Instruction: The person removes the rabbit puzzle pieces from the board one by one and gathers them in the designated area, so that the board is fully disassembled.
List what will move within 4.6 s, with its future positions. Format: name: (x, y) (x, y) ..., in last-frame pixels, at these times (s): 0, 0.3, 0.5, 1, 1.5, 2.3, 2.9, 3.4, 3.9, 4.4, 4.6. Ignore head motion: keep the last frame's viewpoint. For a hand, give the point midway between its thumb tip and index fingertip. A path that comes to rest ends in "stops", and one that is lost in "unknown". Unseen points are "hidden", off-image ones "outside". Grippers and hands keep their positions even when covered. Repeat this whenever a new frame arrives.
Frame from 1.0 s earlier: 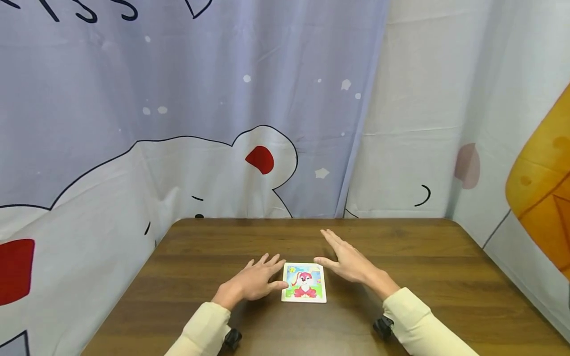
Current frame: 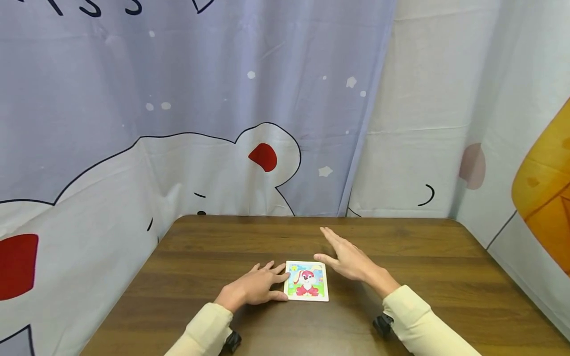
right hand: (314, 240) (314, 240) (314, 241) (309, 247) (294, 264) (290, 266) (287, 268) (287, 265) (286, 266) (288, 261) (290, 260)

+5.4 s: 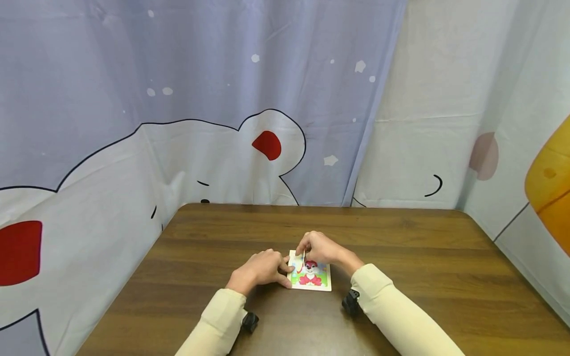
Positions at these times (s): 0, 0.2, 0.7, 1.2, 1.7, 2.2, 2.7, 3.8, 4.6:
blue corner puzzle piece with yellow sun: (303, 260) (303, 260) (303, 260) (303, 260) (301, 257) (299, 245) (302, 241) (324, 239) (347, 245)
right hand: (301, 255) (300, 256) (302, 254) (301, 257) (297, 256) (297, 246) (301, 239) (320, 235) (342, 245)

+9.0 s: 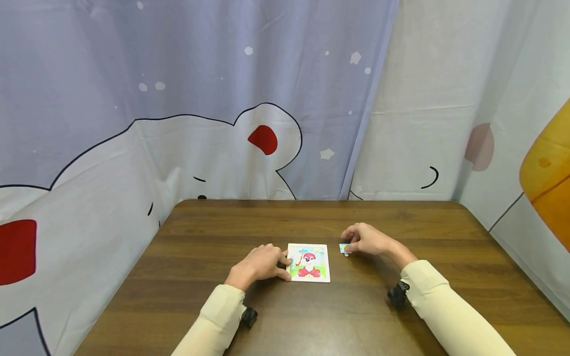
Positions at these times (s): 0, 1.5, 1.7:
right hand: (338, 244) (299, 252) (299, 252)

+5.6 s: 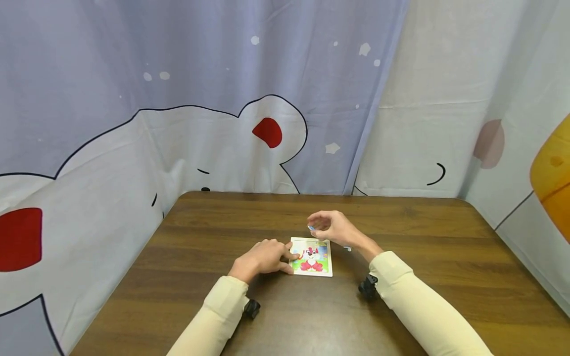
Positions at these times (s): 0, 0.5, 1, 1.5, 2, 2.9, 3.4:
blue and red edge puzzle piece: (313, 230) (315, 236) (320, 235) (348, 235) (364, 239) (364, 242) (365, 243)
right hand: (308, 228) (308, 236) (314, 236) (342, 230) (358, 236) stops

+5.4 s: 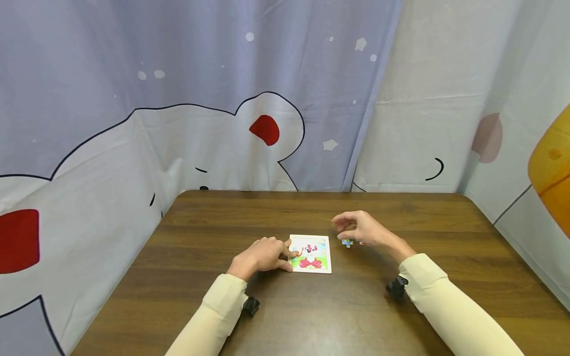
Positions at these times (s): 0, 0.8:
right hand: (331, 229) (312, 244)

